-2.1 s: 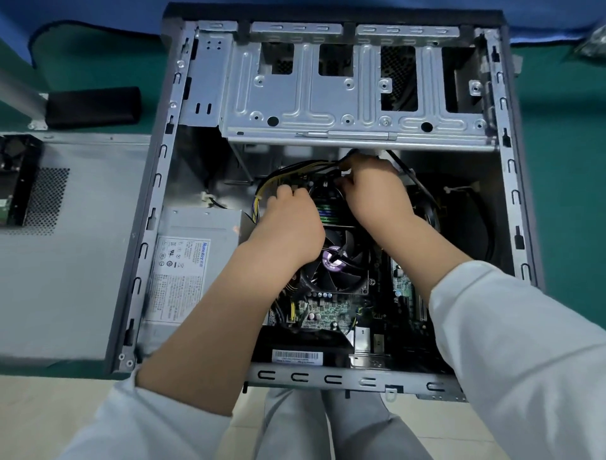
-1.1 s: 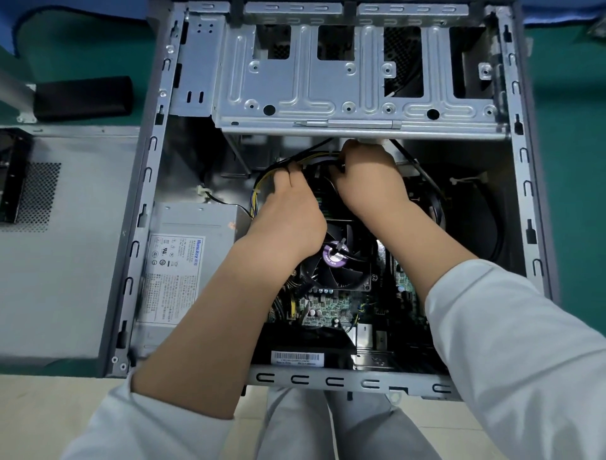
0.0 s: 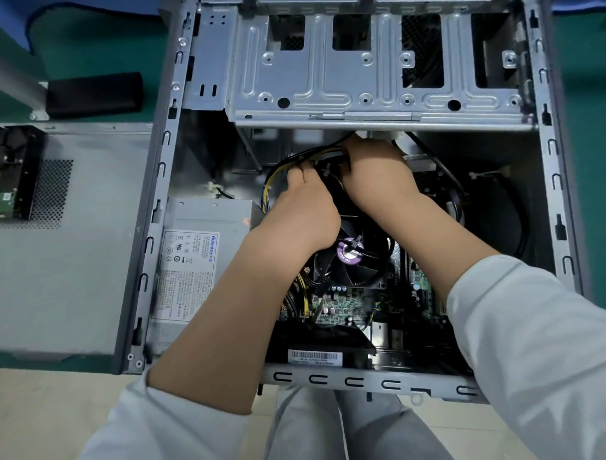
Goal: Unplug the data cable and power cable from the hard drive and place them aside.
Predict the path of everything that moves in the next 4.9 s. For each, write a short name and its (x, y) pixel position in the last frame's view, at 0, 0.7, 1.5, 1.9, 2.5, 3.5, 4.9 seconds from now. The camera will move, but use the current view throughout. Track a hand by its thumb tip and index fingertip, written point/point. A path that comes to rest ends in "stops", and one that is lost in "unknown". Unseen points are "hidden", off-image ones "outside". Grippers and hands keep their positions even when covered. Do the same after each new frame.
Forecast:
black SATA power cable: hidden hidden hidden hidden (347, 160) (348, 161) (364, 173)
left hand: (312, 207)/(302, 161) (314, 208)/(306, 164) (310, 209)/(307, 172) (311, 210)/(305, 164) (311, 211)/(306, 165) (310, 213)/(308, 174) (315, 192)/(329, 178)
right hand: (348, 162)/(344, 146) (349, 162)/(349, 157) (359, 165)/(353, 148) (359, 165)/(354, 150) (360, 165)/(356, 148) (352, 156)/(351, 149) (380, 179)/(368, 173)

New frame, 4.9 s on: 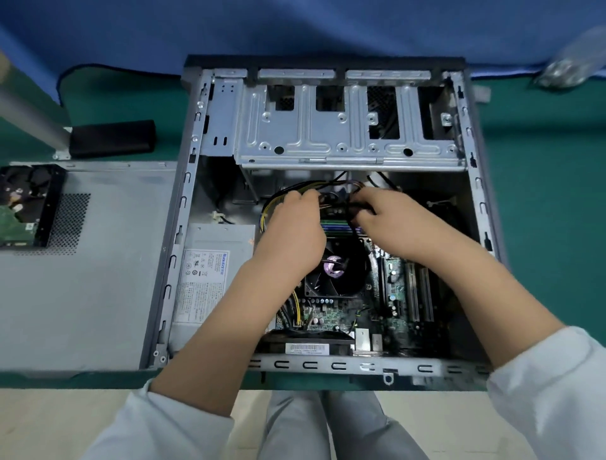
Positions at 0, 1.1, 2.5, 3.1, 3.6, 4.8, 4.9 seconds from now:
black SATA power cable: (343, 203) (359, 207) (321, 163) outside outside (64, 121) (56, 112)
left hand: (304, 218)/(315, 207) (336, 238)/(362, 223) (308, 180)/(327, 174) unknown
right hand: (355, 207)/(347, 203) (388, 223)/(371, 199) (371, 158)/(384, 118) unknown

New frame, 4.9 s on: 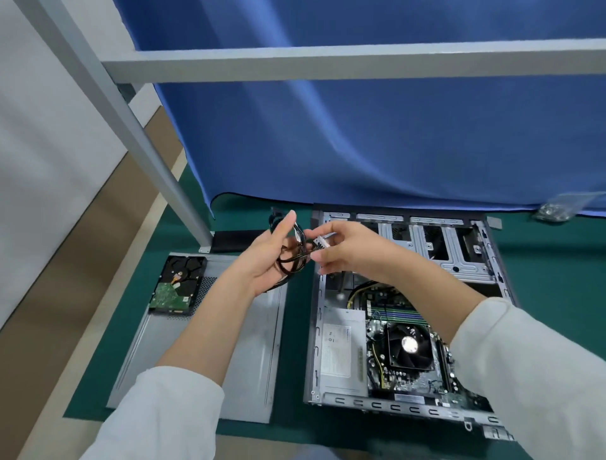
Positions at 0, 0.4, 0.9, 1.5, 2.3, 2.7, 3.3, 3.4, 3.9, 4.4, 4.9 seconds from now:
black SATA power cable: (294, 250) (296, 227) (319, 246) (325, 246) (325, 245) (323, 245) (322, 247) (317, 249) (311, 259) (285, 277) (300, 287)
grey metal case side panel: (185, 327) (185, 327) (211, 323) (212, 322) (236, 323) (235, 324) (237, 326) stops
left hand: (295, 213)/(311, 232) (306, 210)/(304, 219) (285, 298)/(277, 307) (288, 304)/(275, 305) (304, 303)/(297, 304) (299, 305)/(295, 302) (301, 309)/(297, 310) (290, 290)/(294, 291) (313, 264)/(308, 226) (294, 286)/(274, 282) (290, 280)/(285, 280)
right hand: (310, 256)/(307, 239) (304, 235)/(300, 240) (334, 243)/(335, 249) (337, 240)/(336, 250) (338, 239)/(336, 249) (337, 240)/(335, 249) (335, 240)/(333, 247) (328, 241)/(328, 247) (298, 243)/(299, 252) (334, 248)/(325, 250) (358, 255)/(352, 247)

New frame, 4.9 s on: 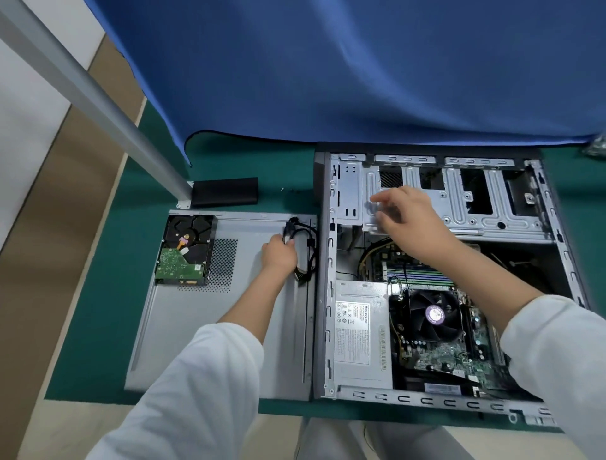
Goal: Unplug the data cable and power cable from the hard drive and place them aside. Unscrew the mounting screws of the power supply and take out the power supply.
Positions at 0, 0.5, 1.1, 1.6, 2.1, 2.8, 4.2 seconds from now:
slim silver screwdriver: (430, 231) (430, 231) (470, 239) (470, 234) (450, 235) (386, 358) outside
left hand: (289, 240)/(282, 239) (282, 231)/(289, 223) (333, 250)/(318, 213) (397, 274)/(370, 286) (395, 268)/(367, 288) (375, 307)/(382, 306) (340, 410)/(339, 399)
right hand: (377, 212)/(368, 200) (400, 210)/(388, 205) (467, 241)/(461, 228) (458, 237)/(452, 229) (446, 232)/(447, 227) (358, 349)/(364, 346) outside

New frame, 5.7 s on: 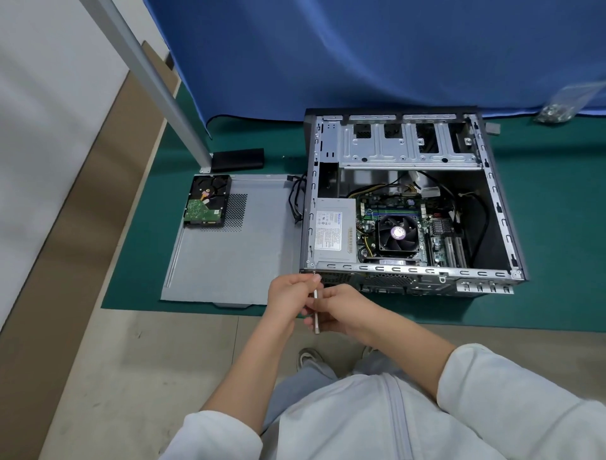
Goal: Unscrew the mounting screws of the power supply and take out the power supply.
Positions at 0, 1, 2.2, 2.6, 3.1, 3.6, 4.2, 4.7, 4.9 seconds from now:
slim silver screwdriver: (315, 308) (312, 306) (310, 307) (309, 306) (316, 308) (319, 310) (316, 232) (313, 206) (321, 181)
left hand: (318, 277)/(319, 279) (320, 277)/(320, 280) (316, 278)/(321, 280) (317, 274)/(321, 279) (318, 271)/(319, 277) (320, 273)/(321, 276) (294, 243)/(299, 245) (296, 224)/(310, 228) (304, 200)/(313, 208)
right hand: (304, 302)/(302, 307) (302, 307)/(303, 304) (305, 314)/(297, 309) (298, 306)/(297, 307) (299, 311)/(308, 309) (303, 316)/(320, 306) (294, 240)/(293, 231) (292, 223)/(296, 223) (301, 197)/(303, 196)

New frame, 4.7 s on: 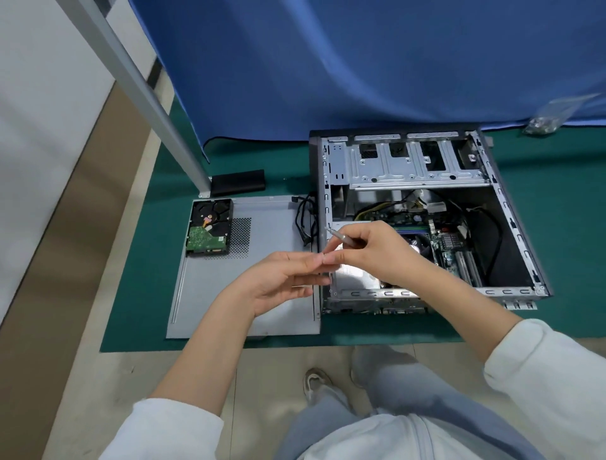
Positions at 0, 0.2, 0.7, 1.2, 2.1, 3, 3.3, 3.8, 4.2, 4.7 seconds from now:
slim silver screwdriver: (342, 237) (347, 210) (346, 149) (339, 149) (348, 207) (371, 321) (377, 341) (380, 336) stops
left hand: (325, 257)/(337, 259) (332, 231)/(337, 237) (290, 175)/(287, 176) (279, 180)/(277, 181) (315, 221)/(319, 223) (343, 310)/(343, 307) (374, 311)/(381, 312) (378, 312)/(384, 306) stops
right hand: (320, 255)/(325, 255) (327, 228)/(329, 226) (340, 154)/(339, 154) (339, 150)/(339, 151) (348, 210)/(345, 214) (360, 314)/(359, 314) (370, 331)/(364, 332) (380, 325)/(364, 329) (383, 326)/(369, 332) (380, 325)/(369, 330)

